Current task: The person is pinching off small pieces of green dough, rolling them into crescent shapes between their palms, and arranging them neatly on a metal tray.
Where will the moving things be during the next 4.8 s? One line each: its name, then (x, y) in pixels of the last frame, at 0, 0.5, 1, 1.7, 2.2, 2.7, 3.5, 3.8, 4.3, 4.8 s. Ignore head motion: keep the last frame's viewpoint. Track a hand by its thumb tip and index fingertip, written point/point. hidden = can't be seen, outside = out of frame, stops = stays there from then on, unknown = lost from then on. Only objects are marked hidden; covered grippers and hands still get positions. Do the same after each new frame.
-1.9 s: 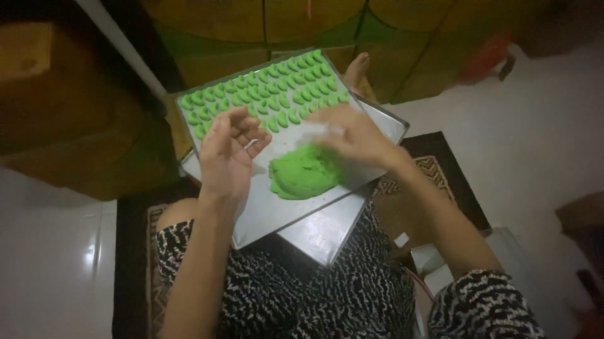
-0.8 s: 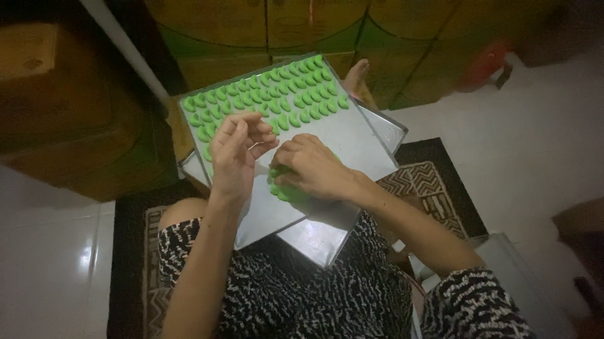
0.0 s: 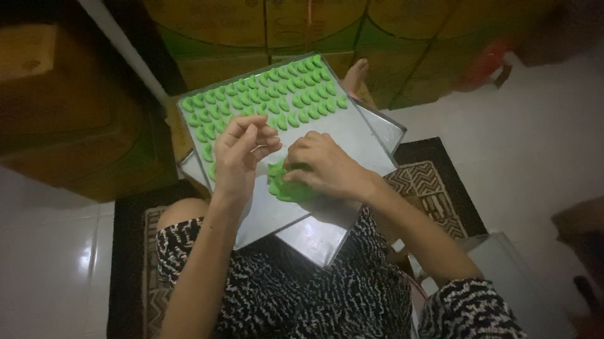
large green dough lump: (294, 182) (301, 176) (301, 176) (301, 176) (304, 173) (302, 177) (302, 177) (300, 177) (322, 163) (322, 163)
small green dough piece: hidden hidden (292, 147) (291, 144) (295, 147) (299, 153) (293, 143) (292, 144) (304, 153) (301, 150)
left hand: (251, 125)/(263, 120) (262, 129)/(271, 123) (287, 146)/(290, 136) (289, 145)/(295, 131) (292, 153)/(299, 138) (299, 155)/(305, 144) (295, 149)/(299, 133) (294, 151)/(296, 132) (302, 154)/(309, 147) (299, 152)/(309, 143)
right hand: (284, 178)/(287, 170) (295, 162)/(290, 154) (297, 157)/(292, 144) (320, 159)/(314, 146) (317, 173)/(320, 170) (304, 156)/(302, 145) (306, 170)/(304, 162) (307, 166)/(309, 164) (303, 159)/(301, 149) (307, 154)/(303, 147)

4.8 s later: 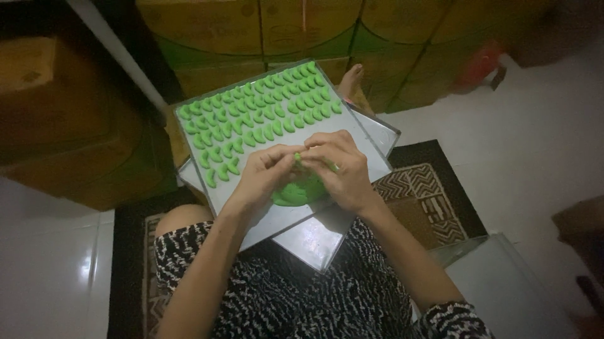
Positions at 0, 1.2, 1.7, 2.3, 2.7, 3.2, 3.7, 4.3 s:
small green dough piece: (297, 157) (297, 158) hidden hidden hidden hidden hidden (260, 175)
left hand: (296, 159)/(306, 150) (296, 162)/(306, 158) (262, 135)/(298, 127) (223, 128)/(281, 111) (225, 134)/(287, 117) (212, 132)/(270, 110) (221, 134)/(280, 115) (221, 135)/(279, 115)
right hand: (304, 160)/(299, 154) (302, 158)/(298, 150) (284, 171)/(283, 155) (266, 223)/(254, 175) (267, 211)/(261, 165) (264, 248)/(254, 189) (266, 228)/(257, 172) (267, 217)/(260, 163)

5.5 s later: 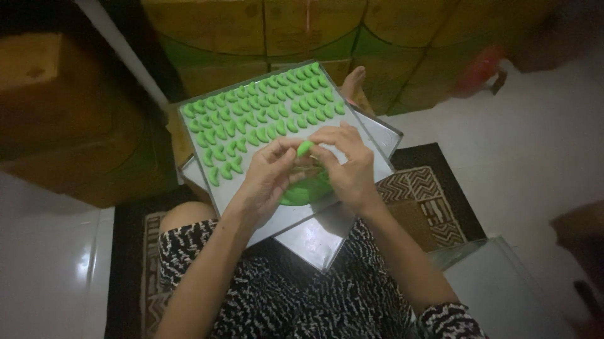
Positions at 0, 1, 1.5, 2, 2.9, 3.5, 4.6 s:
large green dough lump: (306, 187) (306, 187) (306, 187) (310, 174) (330, 159) (333, 161) (333, 141)
small green dough piece: (305, 148) (249, 168) stops
left hand: (296, 147)/(307, 146) (336, 208)/(349, 203) (280, 171)/(307, 171) (243, 130)/(266, 127) (301, 165)/(305, 144) (323, 175)/(328, 148) (302, 219)/(306, 216)
right hand: (310, 147)/(309, 139) (252, 162)/(249, 158) (267, 176)/(272, 177) (275, 202)/(275, 181) (341, 143)/(341, 124) (312, 189)/(331, 138) (328, 149)/(333, 121)

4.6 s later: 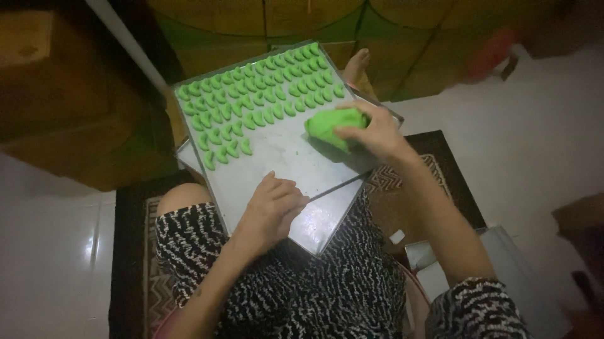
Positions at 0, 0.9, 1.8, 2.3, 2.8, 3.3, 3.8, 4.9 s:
large green dough lump: (336, 127) (317, 138) (315, 173) (316, 173) (314, 174) stops
small green dough piece: hidden hidden hidden hidden (332, 141) (319, 148) (307, 151) (300, 140)
left hand: (303, 206)/(307, 204) (301, 208)/(308, 207) (298, 171)/(301, 156) (314, 158)/(311, 147) (315, 159)/(315, 145) (317, 155)/(311, 140) (304, 141)/(309, 140) (313, 167)/(317, 126)
right hand: (330, 136)/(336, 107) (315, 132)/(320, 124) (320, 156)/(316, 145) (327, 160)/(318, 145) (332, 149)/(328, 140) (315, 157)/(312, 143) (309, 154)/(309, 140) (300, 144)/(302, 130)

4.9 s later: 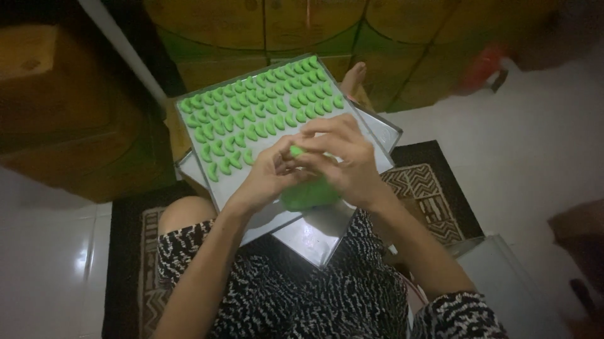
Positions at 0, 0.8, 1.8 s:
left hand: (309, 177)/(313, 137) (290, 148)/(306, 149) (218, 123)/(268, 102)
right hand: (296, 155)/(297, 142) (294, 152)/(289, 138) (273, 218)/(257, 178)

